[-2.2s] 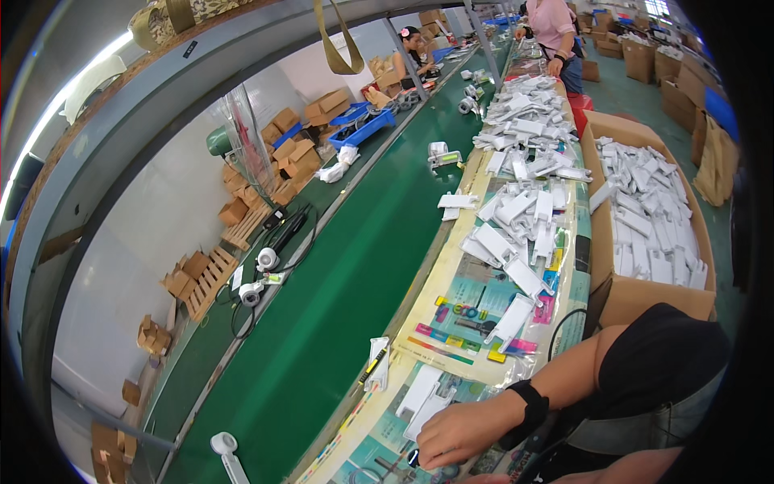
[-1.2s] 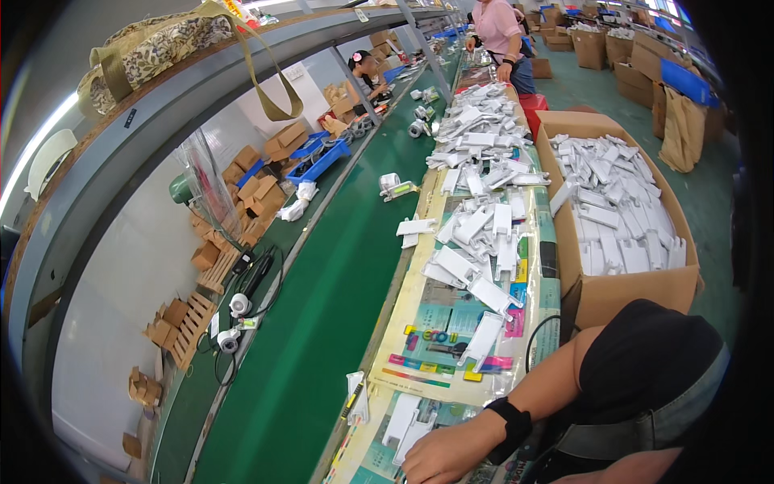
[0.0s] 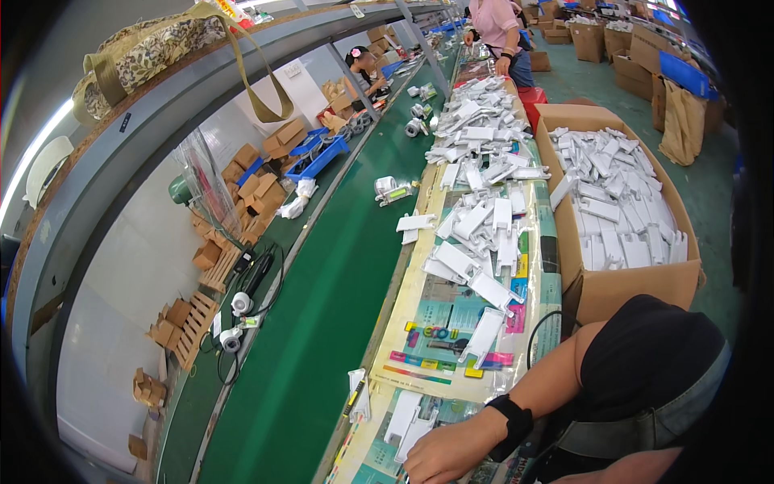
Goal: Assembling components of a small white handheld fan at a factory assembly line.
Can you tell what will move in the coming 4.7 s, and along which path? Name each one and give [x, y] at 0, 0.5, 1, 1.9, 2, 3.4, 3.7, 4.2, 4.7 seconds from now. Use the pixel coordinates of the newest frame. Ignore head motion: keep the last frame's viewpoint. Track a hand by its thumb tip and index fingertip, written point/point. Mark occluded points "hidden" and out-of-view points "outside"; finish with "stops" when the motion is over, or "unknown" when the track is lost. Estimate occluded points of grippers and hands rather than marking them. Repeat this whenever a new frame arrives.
white handheld fan: [391, 191] [391, 191] [391, 191] [391, 191] [391, 191] [391, 191] [391, 191] [391, 191] [365, 233]
right hand: outside outside outside outside outside outside outside [399, 414]/[400, 406] [392, 234]/[392, 231]

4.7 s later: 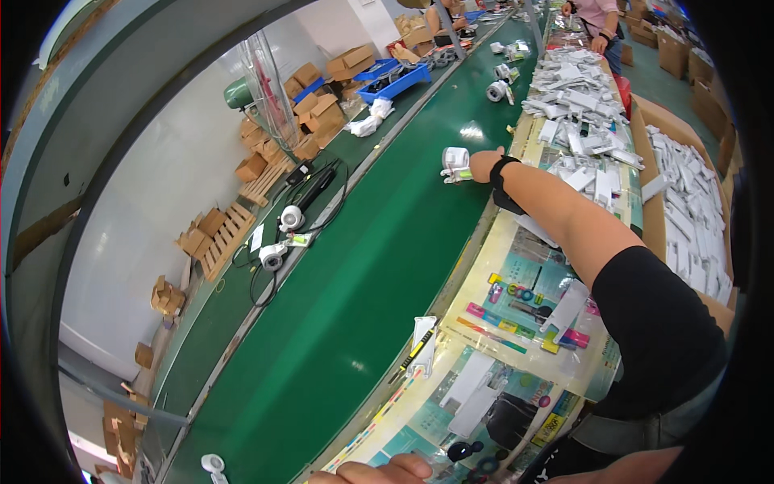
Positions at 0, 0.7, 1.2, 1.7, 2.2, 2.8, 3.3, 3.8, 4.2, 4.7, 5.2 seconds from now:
white handheld fan: [457, 166] [410, 400] [521, 437] [509, 447] [497, 442] [517, 450] [530, 444] [516, 458] outside outside outside
white plastic handle cover: [474, 410] [474, 410] [474, 410] [474, 410] [474, 410] [474, 410] [474, 410] [474, 410] [463, 433] [442, 469] [421, 463]
left hand: outside [367, 393]/[393, 346] [449, 404]/[496, 379] [495, 440]/[506, 424] [500, 449]/[498, 433] [524, 444]/[503, 436] [539, 450]/[524, 436] [522, 461]/[516, 446] [397, 475]/[400, 450] [388, 470]/[383, 449] outside/[376, 462]
right hand: [480, 175]/[479, 172] [460, 359]/[459, 372] [544, 393]/[487, 341] [535, 382]/[514, 403] [513, 384]/[492, 406] [548, 441]/[490, 437] [558, 436]/[502, 432] [532, 438]/[480, 436] [482, 421]/[448, 430] [477, 454]/[450, 451] [446, 457]/[422, 452]

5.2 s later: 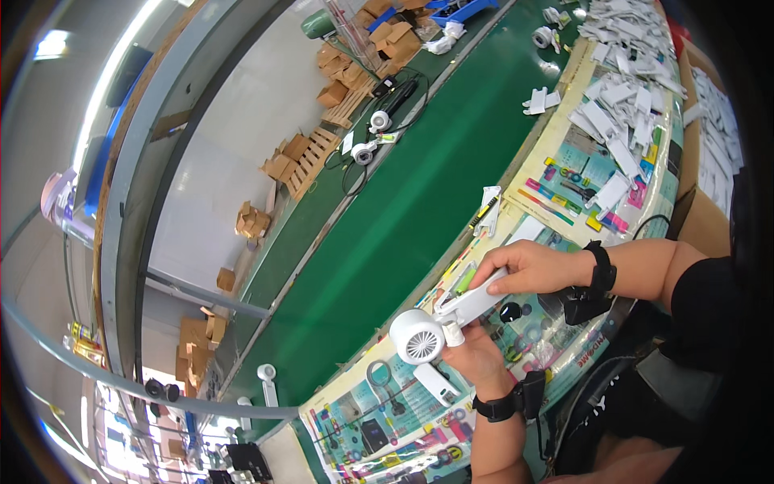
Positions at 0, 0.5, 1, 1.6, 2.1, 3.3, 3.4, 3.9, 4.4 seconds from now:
white handheld fan: [440, 321] [420, 350] [431, 311] [355, 288] hidden [350, 315] stops
white handheld fan: [545, 38] [545, 38] [545, 38] [537, 34] [532, 48] [566, 316] [562, 313] [531, 309] [545, 305]
white plastic handle cover: [474, 301] [459, 320] [465, 317] [366, 303] hidden [354, 330] stops
left hand: [445, 324]/[436, 301] [435, 338]/[425, 319] [432, 305]/[436, 297] [362, 287]/[354, 289] [365, 273]/[336, 266] [468, 301]/[499, 282] [472, 298]/[497, 284] [489, 288]/[506, 271] [515, 283]/[524, 268]
right hand: [495, 294]/[475, 287] [479, 314]/[491, 307] [506, 308]/[513, 291] [554, 56]/[551, 54] [527, 59]/[535, 64] [543, 294]/[504, 284] [536, 271]/[510, 285] [570, 289]/[535, 234] [570, 227]/[540, 252]

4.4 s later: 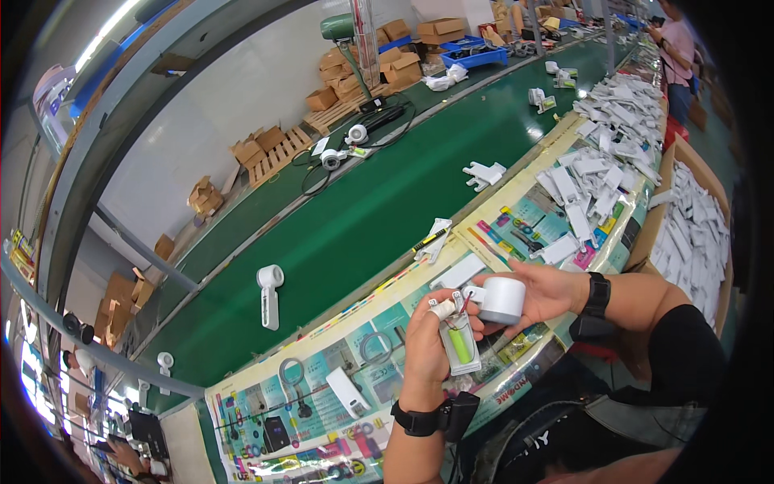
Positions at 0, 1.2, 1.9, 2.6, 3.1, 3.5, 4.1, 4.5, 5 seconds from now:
white handheld fan: [474, 316] [498, 283] [509, 298] [401, 294] [365, 299] [360, 308] [348, 322] [367, 327] [332, 269]
white plastic handle cover: [484, 173] [484, 173] [484, 173] [453, 187] [419, 244] [407, 294] [390, 301] [420, 316] [351, 293]
left hand: [447, 306]/[459, 295] [485, 319]/[481, 311] [502, 328]/[488, 312] [400, 297]/[411, 280] [372, 299]/[370, 281] [362, 306]/[360, 282] [350, 313]/[343, 299] [369, 327]/[364, 301] [337, 275]/[329, 267]
right hand: [511, 267]/[477, 285] [526, 256]/[495, 256] [530, 309]/[488, 279] [459, 194]/[459, 186] [443, 253]/[415, 220] [440, 294]/[411, 278] [411, 296]/[399, 292] [434, 314]/[429, 304] [495, 211]/[498, 206]

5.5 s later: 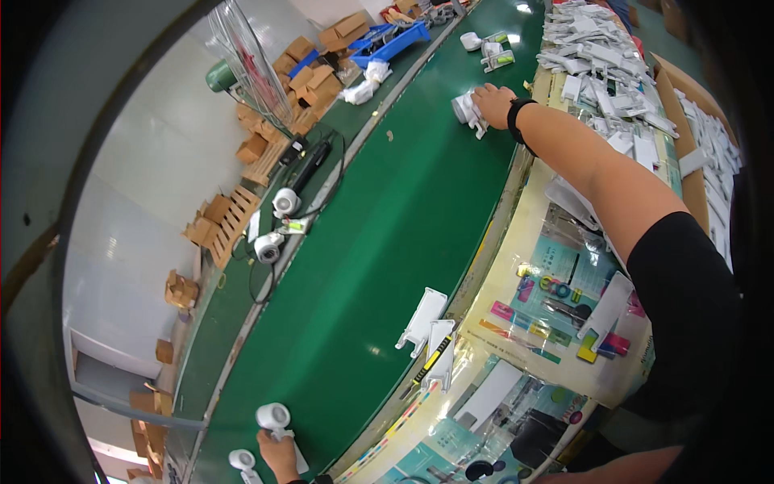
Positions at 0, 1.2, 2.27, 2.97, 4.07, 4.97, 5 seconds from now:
white handheld fan: [281, 433] outside stops
white handheld fan: [470, 111] hidden outside outside hidden outside outside
white plastic handle cover: [296, 457] outside stops
white plastic handle cover: [422, 319] [422, 319] [422, 319] [392, 346] hidden [409, 471] [404, 478]
left hand: [283, 437]/[266, 430] outside [537, 463]/[516, 450] outside/[424, 475] outside outside outside
right hand: [486, 110]/[477, 98] [528, 475]/[463, 462] [570, 469]/[506, 481] [371, 374]/[364, 357] outside outside/[439, 462] outside/[437, 467]

